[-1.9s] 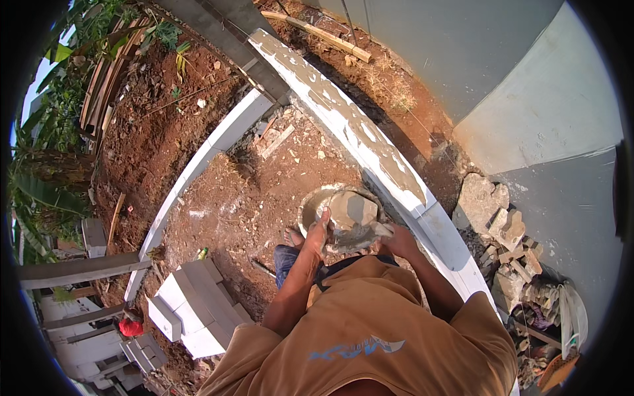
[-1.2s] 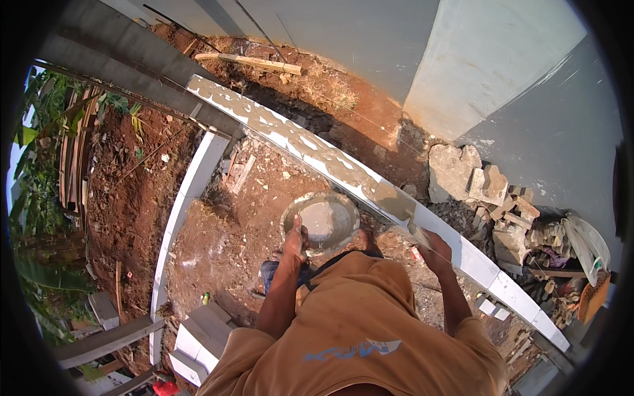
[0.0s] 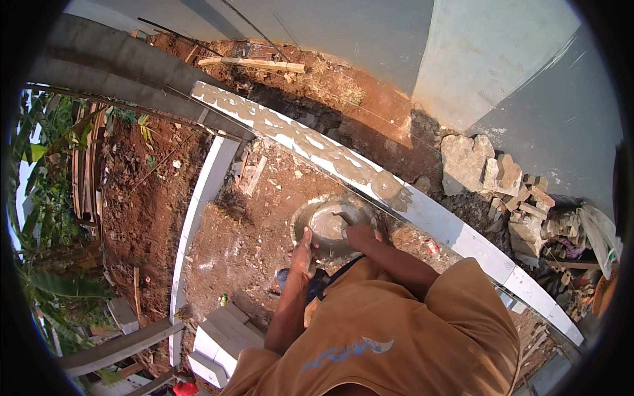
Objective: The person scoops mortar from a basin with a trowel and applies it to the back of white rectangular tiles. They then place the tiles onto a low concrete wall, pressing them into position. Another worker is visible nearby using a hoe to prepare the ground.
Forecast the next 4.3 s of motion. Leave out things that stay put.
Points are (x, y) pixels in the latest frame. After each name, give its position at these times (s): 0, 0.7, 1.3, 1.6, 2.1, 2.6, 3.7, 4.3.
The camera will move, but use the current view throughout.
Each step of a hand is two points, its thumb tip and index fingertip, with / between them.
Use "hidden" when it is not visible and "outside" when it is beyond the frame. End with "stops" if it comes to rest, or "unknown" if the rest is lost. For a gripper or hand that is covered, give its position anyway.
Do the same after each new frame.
round mortar bucket: (331, 226) (334, 225) (342, 226) (344, 226) (342, 228) (341, 229) (338, 228) (334, 230)
wooden-handled trowel: (343, 219) (394, 192) (425, 214) (436, 228) (438, 222) (432, 227) (448, 240) (431, 216)
right hand: (350, 238)/(350, 233) (413, 231)/(419, 209) (437, 252)/(444, 233) (446, 267)/(449, 249) (448, 263)/(453, 244) (433, 275)/(444, 256) (437, 286)/(449, 271) (434, 265)/(445, 245)

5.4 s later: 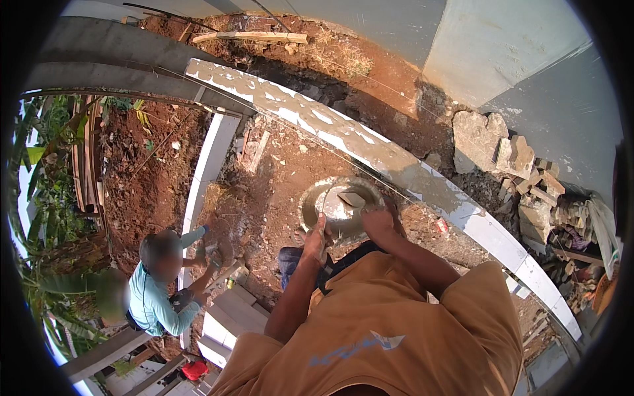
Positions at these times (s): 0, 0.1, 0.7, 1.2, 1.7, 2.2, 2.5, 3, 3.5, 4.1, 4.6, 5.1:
round mortar bucket: (341, 207) (338, 208) (339, 205) (346, 203) (347, 208) (347, 212) (344, 217) (334, 237) (296, 294) (302, 319) stops
wooden-handled trowel: (354, 201) (350, 203) (417, 208) (477, 233) (464, 211) (468, 227) (410, 212) (332, 247) stops
left hand: (319, 212)/(327, 233) (316, 216)/(324, 235) (307, 203)/(315, 221) (310, 195)/(320, 212) (314, 204)/(324, 220) (317, 214)/(327, 226) (321, 218)/(335, 230) (313, 245)/(329, 246) (282, 309)/(292, 302) (293, 324)/(297, 318) (314, 352)/(319, 349) (264, 371)/(272, 371)
right hand: (367, 217)/(365, 212) (354, 216)/(356, 216) (440, 254)/(445, 231) (484, 273)/(491, 261) (468, 241)/(478, 225) (474, 265)/(479, 251) (437, 252)/(439, 232) (386, 229)/(380, 215) (374, 207)/(370, 200) (334, 230)/(335, 221) (239, 328)/(238, 321) (213, 337)/(213, 332)

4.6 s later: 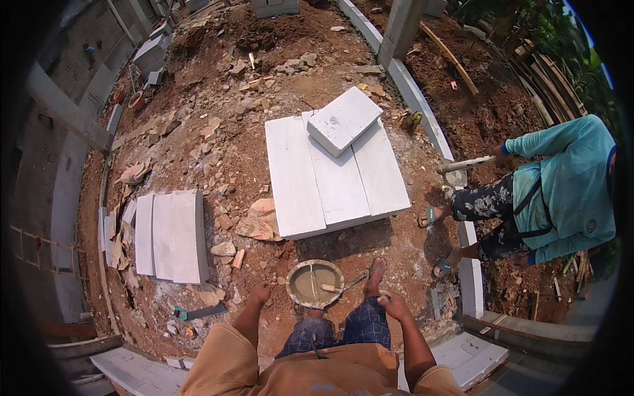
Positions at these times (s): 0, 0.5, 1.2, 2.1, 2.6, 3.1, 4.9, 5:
short white concrete block: (344, 120) (344, 120) (356, 125) (388, 150) (388, 236) (373, 306) (306, 317) (312, 316)
claw hammer: (357, 279) (357, 279) (357, 279) (357, 279) (357, 279) (357, 279) (357, 279) (348, 305)
left hand: (273, 285)/(272, 288) (283, 191)/(273, 190) (324, 124)/(310, 125) (398, 183)/(380, 164) (337, 223)/(332, 225) (360, 316)/(343, 270) (300, 347)/(278, 315) (305, 345)/(285, 313)
right hand: (379, 300)/(382, 291) (377, 160)/(379, 157) (377, 138)/(385, 128) (384, 159)/(410, 162) (408, 251)/(418, 229) (403, 321)/(397, 297) (359, 310)/(361, 306) (362, 313)/(365, 309)

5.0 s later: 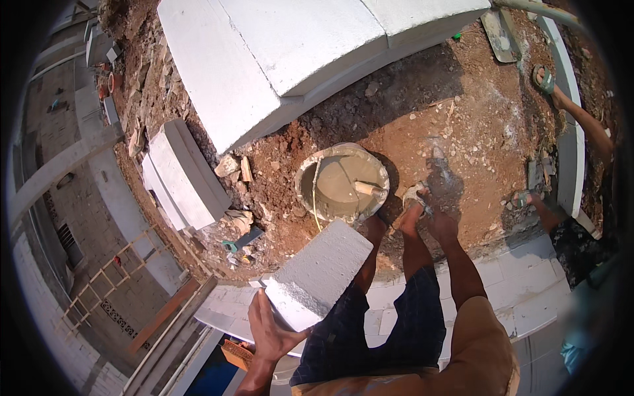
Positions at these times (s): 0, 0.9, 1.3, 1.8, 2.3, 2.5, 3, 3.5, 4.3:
wooden-handled trowel: (362, 187) (362, 187) (362, 187) (362, 187) (362, 187) (361, 186) (341, 255) (198, 369) (222, 308)
short white concrete block: (317, 275) (368, 303) (363, 307) (341, 315) (299, 283) (289, 279) (274, 291) (207, 363) (222, 331)
claw hammer: (408, 203) (477, 332) (465, 310) (467, 248) (409, 144) stops
left hand: (306, 325)/(259, 287) (384, 319)/(383, 274) (379, 324)/(380, 284) (353, 335)/(333, 298) (305, 325)/(257, 299) (299, 322)/(252, 299) (284, 325)/(235, 299) (232, 373)/(167, 347) (242, 338)/(180, 308)
right hand: (431, 214)/(435, 207) (461, 355)/(472, 342) (459, 356)/(472, 337) (461, 280)/(467, 275) (376, 188)/(373, 177) (369, 190)/(371, 183) (410, 314)/(412, 286) outside (306, 358)/(300, 351)

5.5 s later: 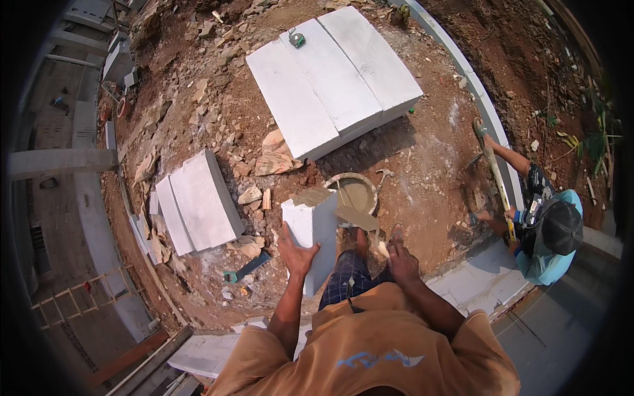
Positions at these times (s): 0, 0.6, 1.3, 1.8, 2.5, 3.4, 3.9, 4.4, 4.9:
wooden-handled trowel: (361, 221) (370, 200) hidden hidden hidden hidden hidden hidden hidden
short white concrete block: (312, 238) (313, 231) (471, 310) (502, 359) (538, 323) (551, 278) (552, 278) (546, 275) (542, 273)
left hand: (318, 245)/(282, 222) (320, 261)/(276, 237) (453, 348)/(473, 315) (513, 352)/(525, 328) (514, 308)/(522, 298) (466, 240)/(463, 231) (482, 250)/(478, 242) (529, 277)/(525, 268) (531, 274)/(525, 272)
right hand: (389, 257)/(390, 245) (338, 206)/(335, 207) (472, 297)/(468, 288) (478, 372)/(489, 369) (536, 330)/(544, 336) (552, 277)/(560, 282) (553, 275)/(559, 279) (539, 295)/(535, 289) (527, 291)/(526, 287)

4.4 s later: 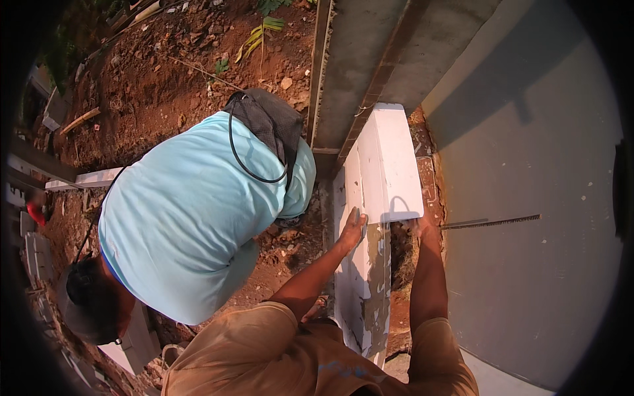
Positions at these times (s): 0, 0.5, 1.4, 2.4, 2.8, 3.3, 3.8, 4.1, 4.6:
left hand: (363, 215)/(354, 209) (364, 205)/(366, 204) (391, 184)/(371, 169) (392, 185)/(368, 168) (377, 148)/(370, 152) (376, 140)/(379, 145) (374, 113)/(376, 114) (387, 109)/(381, 108) (374, 117)/(366, 110)
right hand: (419, 191)/(407, 192) (405, 206)/(398, 204) (404, 189)/(411, 177) (405, 175)/(413, 167) (404, 175)/(412, 167) (405, 178)/(414, 168) stops

